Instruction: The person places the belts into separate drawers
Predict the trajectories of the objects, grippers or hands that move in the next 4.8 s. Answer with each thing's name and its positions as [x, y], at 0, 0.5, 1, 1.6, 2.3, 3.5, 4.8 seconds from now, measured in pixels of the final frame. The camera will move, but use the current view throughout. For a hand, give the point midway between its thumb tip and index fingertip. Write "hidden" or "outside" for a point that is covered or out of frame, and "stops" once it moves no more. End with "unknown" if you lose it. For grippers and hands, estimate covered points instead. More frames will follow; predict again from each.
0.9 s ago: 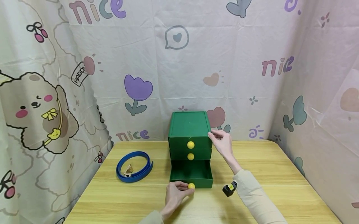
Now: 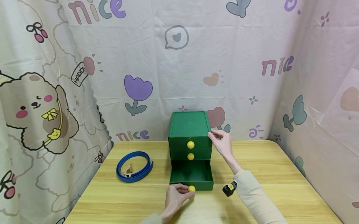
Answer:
left hand: [189, 194] [190, 196] [189, 198] [189, 200] [188, 200] [155, 168] [140, 171]

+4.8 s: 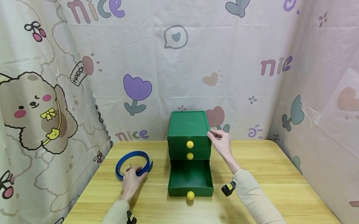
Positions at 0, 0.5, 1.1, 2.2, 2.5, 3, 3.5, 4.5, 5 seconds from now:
coiled blue belt: [134, 166] [134, 165] [139, 164] [141, 163] [140, 163] [139, 162] [141, 160] [145, 159] [149, 163]
left hand: [140, 171] [143, 171] [146, 173] [145, 173] [144, 173] [143, 171] [145, 170] [146, 170] [148, 176]

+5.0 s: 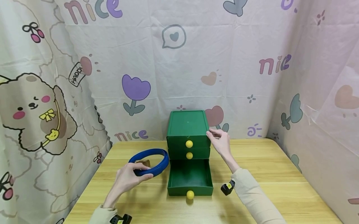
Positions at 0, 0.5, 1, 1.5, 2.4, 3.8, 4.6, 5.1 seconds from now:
coiled blue belt: [149, 162] [156, 166] [161, 168] [167, 170] [181, 173] [190, 173] stops
left hand: [148, 175] [155, 179] [159, 182] [164, 186] [177, 187] [187, 184] stops

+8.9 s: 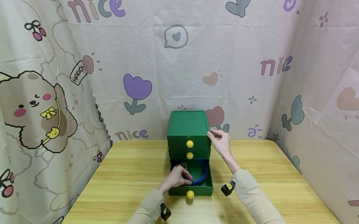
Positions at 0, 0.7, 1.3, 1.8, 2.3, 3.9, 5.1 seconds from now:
left hand: [188, 185] [189, 182] [189, 185] [188, 190] [188, 195] stops

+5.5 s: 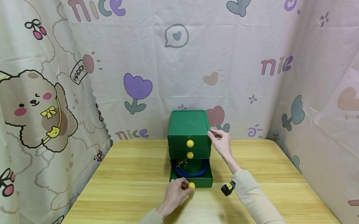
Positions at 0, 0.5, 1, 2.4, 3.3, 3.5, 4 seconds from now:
green drawer with yellow knob: [191, 179] [191, 177] [191, 175] [191, 172] [191, 169] stops
left hand: [189, 191] [189, 187] [188, 185] [188, 181] [187, 177] stops

